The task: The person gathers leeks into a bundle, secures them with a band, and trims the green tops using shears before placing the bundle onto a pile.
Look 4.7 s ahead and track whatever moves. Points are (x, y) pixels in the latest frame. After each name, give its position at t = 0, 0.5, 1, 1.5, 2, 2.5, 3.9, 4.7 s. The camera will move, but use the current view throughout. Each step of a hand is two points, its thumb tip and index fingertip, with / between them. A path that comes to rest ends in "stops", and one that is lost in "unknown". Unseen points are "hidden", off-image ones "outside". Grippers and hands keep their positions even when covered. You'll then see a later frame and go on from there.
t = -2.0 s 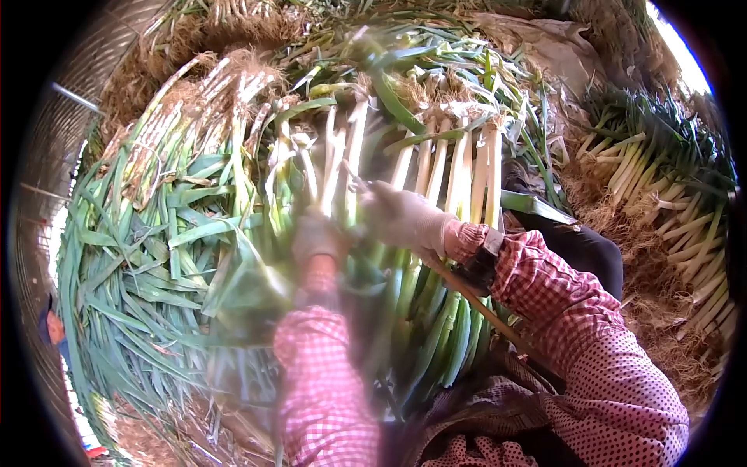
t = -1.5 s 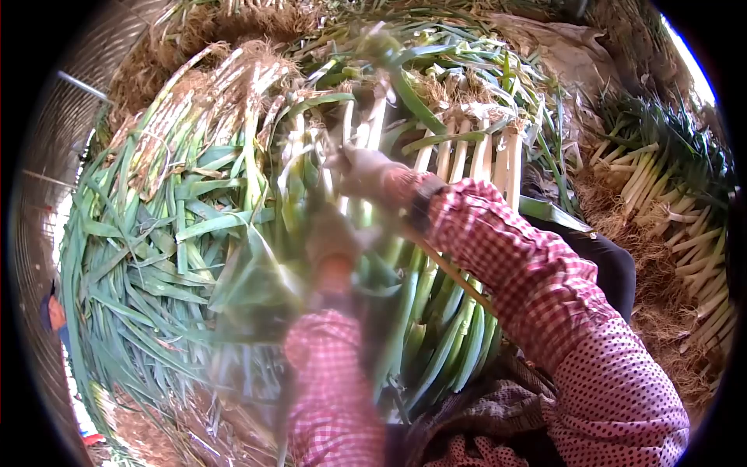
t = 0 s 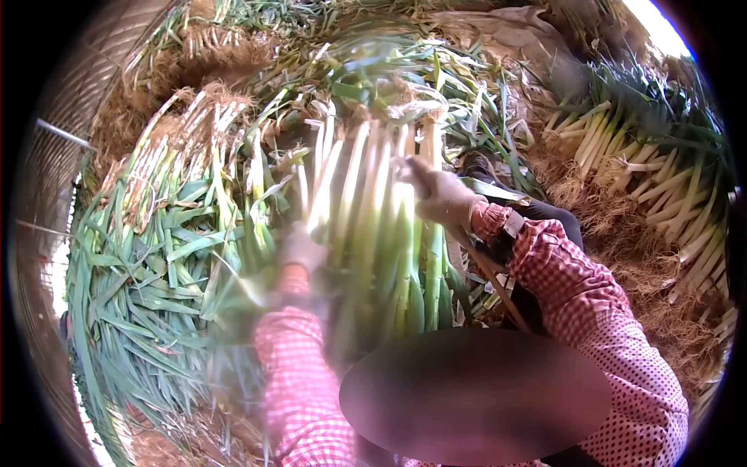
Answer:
air blow gun with hose: (411, 175) (428, 185) (376, 186) (347, 206) (367, 231) (378, 208) (389, 183) (331, 184)
handful of leeks: (320, 204) (314, 206) (348, 218) (343, 197) (343, 197) (343, 197) hidden hidden
leek: hidden hidden (255, 198) (255, 198) (252, 168) (260, 168) (286, 146) (297, 200)
left hand: (328, 244)/(299, 227) (316, 232)/(301, 239) (345, 255)/(336, 247) (310, 193)/(293, 208) (251, 154)/(262, 168) (303, 184)/(273, 163) (297, 147)/(279, 152) (303, 243)/(281, 231)
right hand: (422, 207)/(405, 170) (435, 207)/(424, 169) (383, 223)/(357, 182) (374, 232)/(343, 197) (397, 253)/(362, 214) (393, 242)/(373, 195) (392, 213)/(394, 168) (344, 220)/(335, 186)

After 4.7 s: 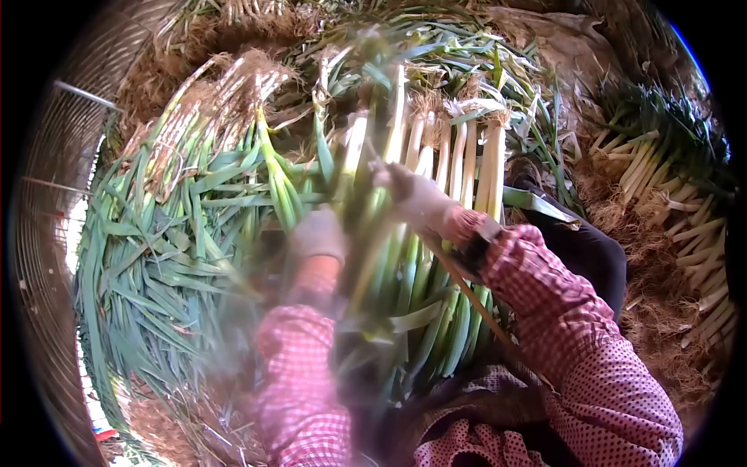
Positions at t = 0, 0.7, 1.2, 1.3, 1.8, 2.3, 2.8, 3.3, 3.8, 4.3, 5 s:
air blow gun with hose: (388, 177) (373, 154) (392, 261) (390, 274) (395, 259) (381, 202) (386, 186) (336, 198) (363, 250) (324, 178) (313, 147)
leek: (343, 187) (343, 186) (333, 205) (330, 204) (338, 200) (343, 193) (346, 208) (342, 196) stops
leek: (274, 169) (274, 169) (274, 169) (274, 169) (274, 169) (274, 169) (274, 169) (278, 164) (311, 199) (307, 189) (307, 199)
left hand: (346, 235)/(322, 218) (340, 241)/(325, 224) (347, 228)/(348, 227) (349, 230)/(355, 230) (352, 238)/(343, 232) (333, 233)/(324, 225) (359, 252)/(346, 246) (294, 175)/(281, 174) (330, 235)/(314, 225) (326, 236)/(313, 220) (327, 233)/(318, 218)
right hand: (398, 219)/(390, 179) (371, 176)/(372, 154) (414, 307)/(394, 245) (413, 305)/(387, 246) (418, 304)/(397, 240) (386, 237)/(383, 194) (394, 215)/(390, 173) (362, 231)/(343, 186) (381, 289)/(361, 230) (333, 206)/(329, 176) (315, 172)/(316, 148)

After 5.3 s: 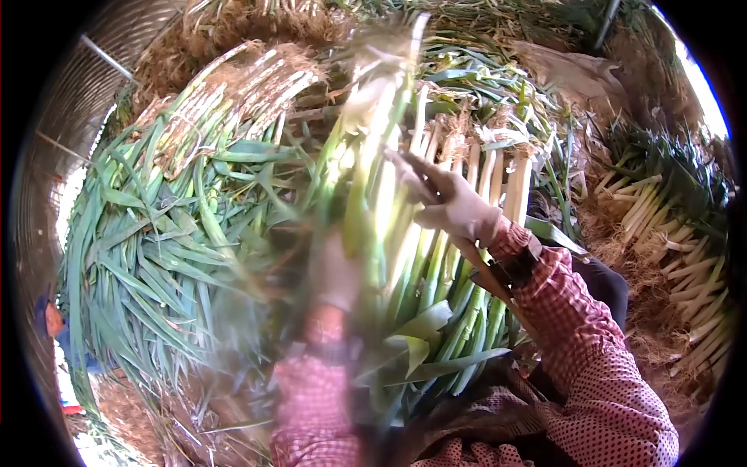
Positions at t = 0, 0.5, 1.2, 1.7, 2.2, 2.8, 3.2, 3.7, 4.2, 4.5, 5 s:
air blow gun with hose: (418, 182) (434, 150) (376, 169) (339, 179) (334, 243) (330, 235) (341, 311) (323, 195) (354, 200) (417, 141) (439, 170)
leek: (360, 198) (375, 192) (354, 201) (354, 201) (354, 201) (354, 201) (354, 201) hidden hidden hidden hidden
leek: hidden (335, 166) (319, 170) (301, 229) (279, 257) (268, 281) (275, 277) (281, 266) (280, 245) (334, 220) (329, 202)
left hand: (359, 244)/(350, 228) (366, 237)/(358, 224) (318, 198)/(307, 191) (292, 280)/(286, 264) (276, 292)/(270, 276) (281, 313)/(276, 292) (276, 294)/(271, 285) (289, 300)/(278, 282) (289, 289)/(292, 267) (330, 260)/(330, 238) (331, 246)/(325, 228)
right hand: (415, 210)/(404, 157) (422, 185)/(424, 148) (386, 193)/(371, 171) (340, 203)/(341, 179) (350, 269)/(333, 244) (340, 269)/(320, 237) (356, 337)/(334, 298) (315, 226)/(323, 198) (358, 217)/(351, 193) (409, 168)/(410, 143) (438, 197)/(425, 158)

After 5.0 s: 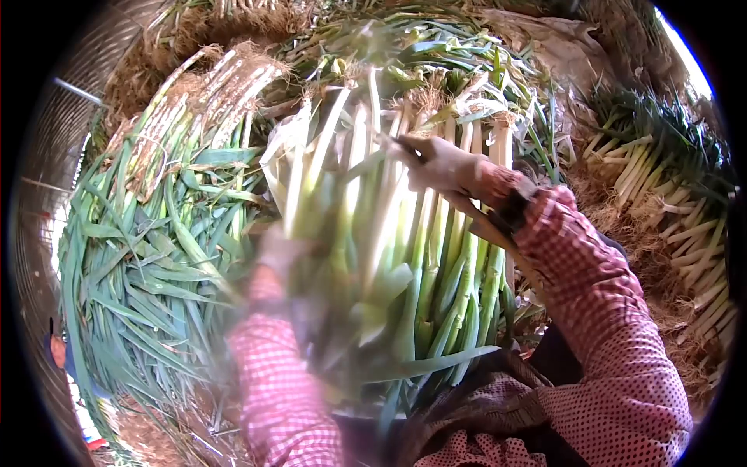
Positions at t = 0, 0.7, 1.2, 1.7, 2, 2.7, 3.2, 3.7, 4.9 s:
air blow gun with hose: (411, 152) (484, 205) (498, 238) (500, 246) (500, 238) (488, 260) (483, 267) (439, 308) (433, 300)
leek: (292, 204) (367, 216) stops
loose leek leaves and peelings: hidden (286, 145) (268, 106) (234, 108) (253, 101) (309, 329) (290, 371) (233, 68) hidden
left hand: (309, 245)/(301, 227) (349, 170)/(356, 176) (276, 138)/(276, 144) (246, 26)/(220, 48) (230, 30)/(180, 40) (345, 338)/(346, 329) (209, 363)/(238, 331) (117, 109)/(121, 80) (314, 197)/(309, 198)
right hand: (411, 181)/(394, 141) (512, 247)/(484, 184) (525, 269)/(491, 210) (530, 281)/(498, 217) (524, 270)/(497, 210) (518, 289)/(487, 232) (509, 297)/(473, 236) (474, 333)/(428, 281) (470, 323)/(433, 269)

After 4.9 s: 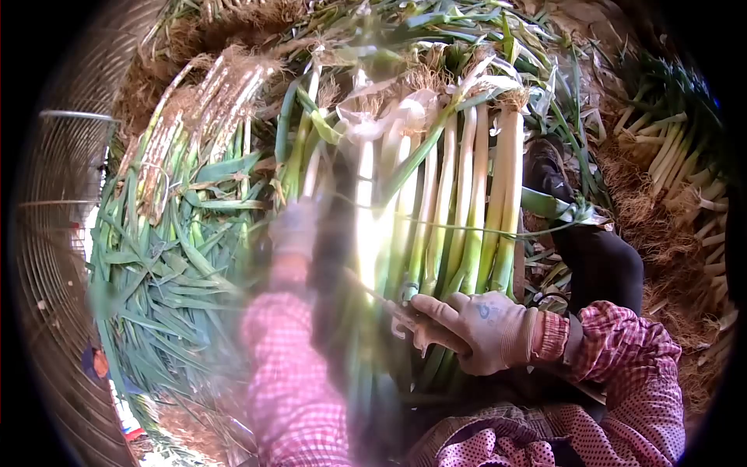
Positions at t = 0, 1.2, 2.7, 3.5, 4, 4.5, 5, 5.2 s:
air blow gun with hose: (420, 325) (484, 186) (462, 280) (555, 241) (665, 283) hidden hidden hidden
bundle of peeled leeks: (434, 228) (434, 228) (434, 228) (434, 228) (434, 228) (454, 241) (510, 232) (544, 240)
left hand: (309, 205)/(306, 206) (292, 194)/(268, 182) (310, 324)/(303, 296) (382, 272)/(347, 237) (505, 279)/(464, 253) (533, 278)/(481, 250) (520, 295)/(482, 256) (466, 281)/(454, 265)
right hand: (460, 349)/(423, 290) (474, 228)/(469, 143) (476, 297)/(454, 232) (544, 282)/(556, 213) (648, 313)/(665, 262) (665, 256)/(668, 240) (535, 233)/(502, 226) (581, 230)/(539, 219)

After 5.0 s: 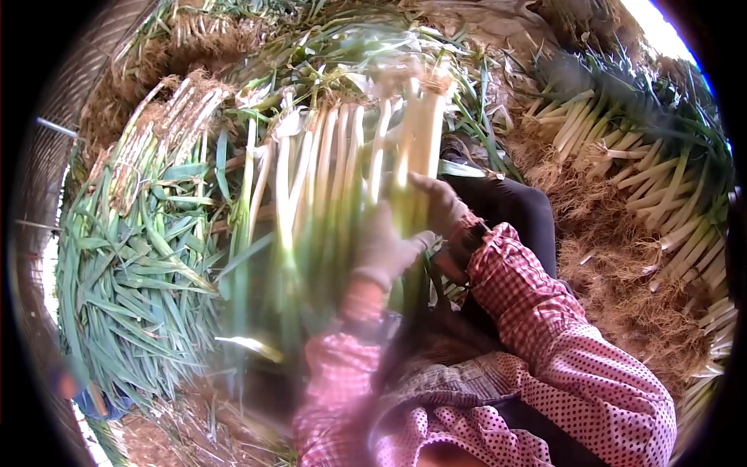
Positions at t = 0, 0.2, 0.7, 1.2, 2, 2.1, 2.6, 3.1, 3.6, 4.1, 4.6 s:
bundle of peeled leeks: (409, 193) (437, 193) (475, 169) (493, 163) (481, 155) (450, 167) (370, 190) (392, 195) (381, 189) (381, 194) (375, 203)
leek: (284, 216) (284, 216) (284, 216) (284, 216) (284, 216) (284, 216) (284, 216) (284, 216) (288, 152) (295, 171) (319, 191)
pair of thin leeks: (250, 198) (250, 198) (250, 198) (250, 198) (250, 198) (250, 198) (250, 198) (250, 198) (250, 198) (250, 198) (258, 171)
left hand: (415, 226)/(379, 201) (372, 229)/(363, 219) (364, 217)/(369, 190) (381, 183)/(385, 147) (384, 43)/(381, 50) (369, 102)/(355, 104) (321, 187)/(317, 180) (349, 177)/(345, 177) (298, 152)/(294, 154) (270, 102)/(254, 110) (276, 160)/(269, 161)
right hand: (412, 171)/(391, 176) (448, 161)/(418, 166) (506, 162)/(455, 159) (529, 143)/(471, 144) (487, 127)/(446, 135) (466, 126)/(432, 137) (380, 142)/(358, 161) (406, 156)/(377, 173) (408, 161)/(380, 182) (401, 162)/(378, 183) (401, 157)/(378, 181)

